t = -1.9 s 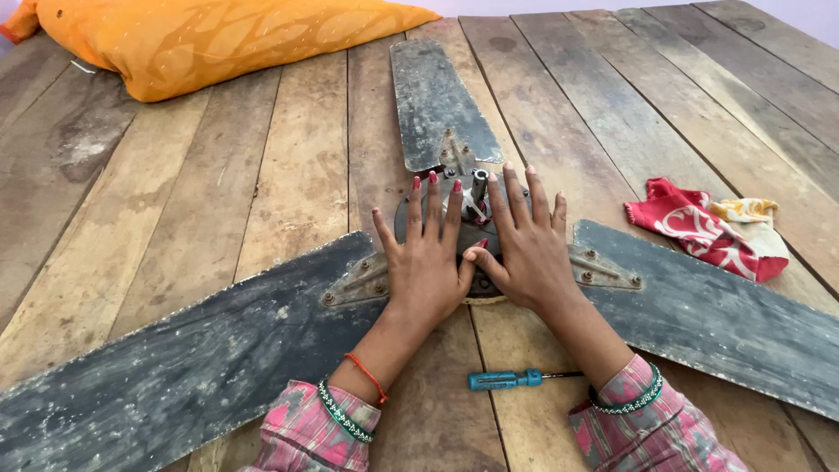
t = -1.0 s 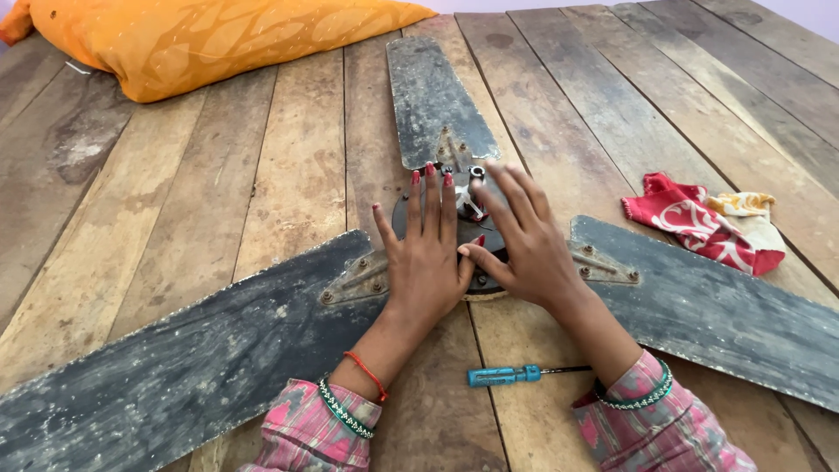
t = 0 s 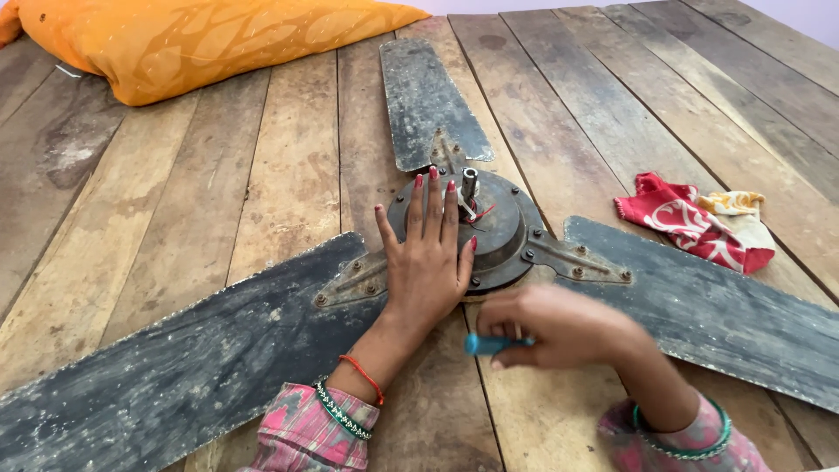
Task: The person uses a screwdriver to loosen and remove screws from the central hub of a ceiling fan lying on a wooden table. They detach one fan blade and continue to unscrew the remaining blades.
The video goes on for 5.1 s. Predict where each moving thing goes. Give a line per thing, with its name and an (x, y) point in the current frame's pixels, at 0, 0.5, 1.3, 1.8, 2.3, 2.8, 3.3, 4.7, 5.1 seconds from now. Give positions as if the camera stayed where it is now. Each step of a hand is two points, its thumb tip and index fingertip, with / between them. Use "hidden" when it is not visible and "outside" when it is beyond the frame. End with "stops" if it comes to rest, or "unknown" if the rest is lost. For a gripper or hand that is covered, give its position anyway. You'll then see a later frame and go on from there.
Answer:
blue-handled screwdriver: (505, 345) (571, 176) (560, 177) (555, 179) (568, 183) (556, 176) (549, 174) stops
left hand: (471, 244)/(448, 184) (477, 249)/(460, 193) (519, 278)/(494, 205) stops
right hand: (496, 370)/(490, 345) (567, 151)/(581, 129) (564, 155)/(568, 129) (549, 169)/(562, 129) (568, 176)/(582, 118) (559, 170)/(575, 102) (553, 169)/(563, 96) (546, 159)/(552, 113) (535, 157)/(559, 107)

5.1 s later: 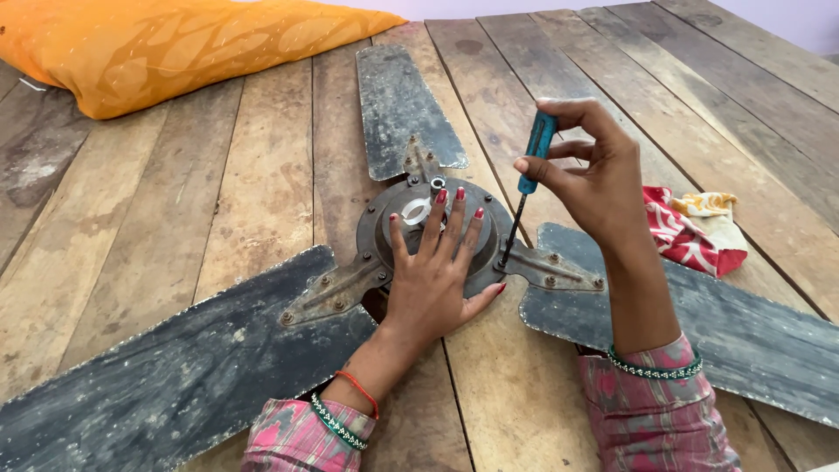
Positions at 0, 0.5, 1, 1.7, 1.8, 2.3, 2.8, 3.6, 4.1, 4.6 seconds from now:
blue-handled screwdriver: (528, 182) (498, 194) (526, 180) (518, 182) (518, 181) (514, 187) (522, 187) (478, 354) (480, 330) (483, 304)
left hand: (503, 287)/(478, 213) (504, 285)/(479, 212) (501, 285)/(478, 213) (500, 286)/(478, 212) (501, 286)/(479, 212) (501, 287)/(476, 211) (505, 285)/(476, 208) (438, 366)/(431, 354) (486, 348)/(482, 294) (494, 359)/(476, 278)
right hand: (516, 165)/(539, 114) (491, 178)/(488, 126) (516, 151)/(539, 112) (528, 151)/(523, 106) (521, 152)/(521, 106) (502, 170)/(509, 114) (513, 168)/(535, 113) (511, 183)/(521, 131) (495, 255)/(504, 245) (499, 262)/(513, 253)

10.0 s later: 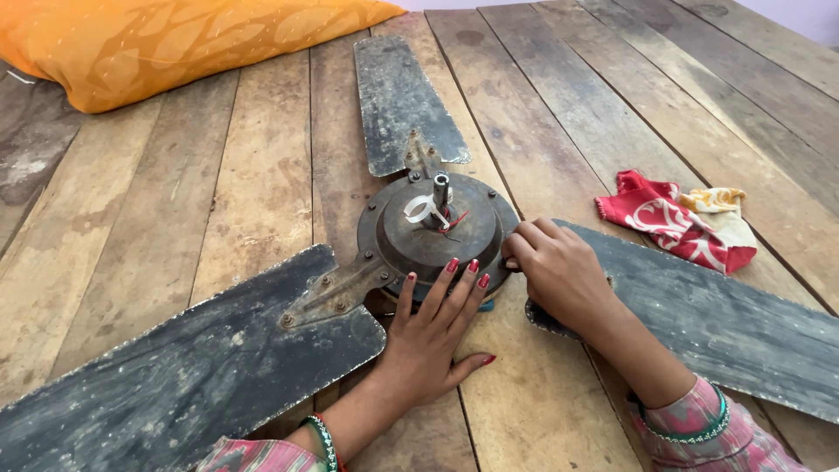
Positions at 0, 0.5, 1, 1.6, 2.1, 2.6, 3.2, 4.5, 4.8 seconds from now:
right hand: (521, 261)/(513, 251) (503, 262)/(523, 253) (512, 257)/(514, 252) (505, 256)/(513, 251) (500, 255)/(518, 249) (497, 258)/(517, 244) (510, 254)/(513, 243) stops

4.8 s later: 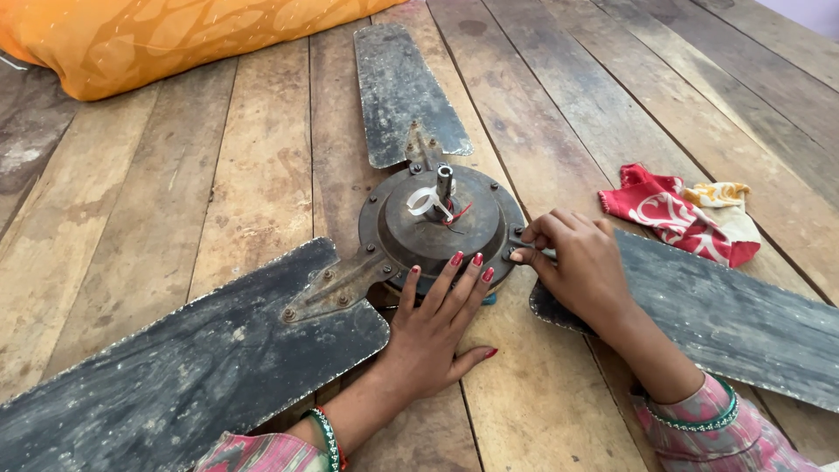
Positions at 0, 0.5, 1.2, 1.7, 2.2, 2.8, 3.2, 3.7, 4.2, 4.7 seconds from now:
left hand: (496, 350)/(485, 273) (496, 349)/(485, 273) (498, 350)/(486, 273) (497, 350)/(487, 274) (497, 350)/(487, 274) (490, 370)/(477, 276) (473, 380)/(476, 276) (475, 376)/(481, 278) (500, 353)/(484, 271) (502, 353)/(486, 270)
right hand: (511, 256)/(530, 244) (501, 256)/(520, 247) (503, 257)/(524, 248) (504, 260)/(519, 238) (520, 245)/(516, 241) (497, 322)/(481, 310) (480, 366)/(463, 354) (478, 363)/(467, 350) (515, 229)/(526, 220) (514, 221)/(531, 221)

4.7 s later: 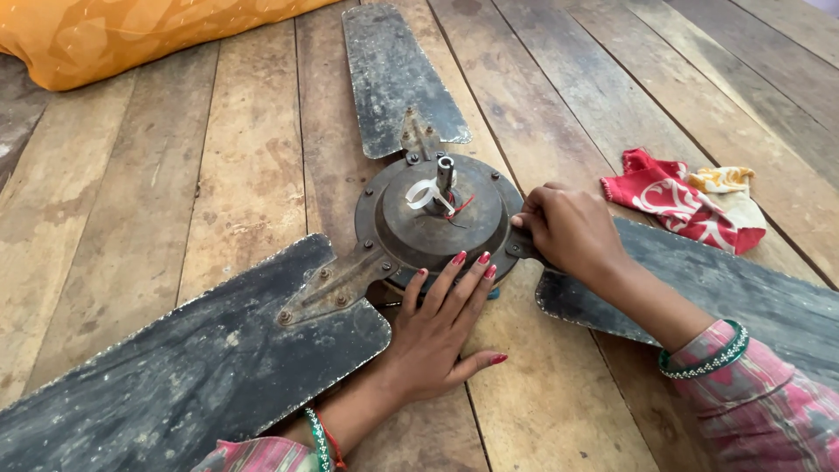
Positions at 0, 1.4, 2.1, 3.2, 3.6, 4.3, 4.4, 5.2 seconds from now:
blue-handled screwdriver: (493, 294) (493, 294) hidden (492, 319) (582, 210) (592, 128) (591, 128) (584, 128)
left hand: (504, 355)/(486, 270) (501, 363)/(480, 269) (489, 384)/(484, 271) (476, 314)/(481, 304) (487, 320)/(474, 262) (491, 329)/(487, 267) stops
right hand: (512, 217)/(530, 215) (512, 235)/(515, 221) (499, 331)/(502, 310) (491, 335)/(496, 304) (580, 211)/(607, 171) (575, 124)/(625, 92) (575, 122)/(626, 90) (565, 128)/(612, 87)

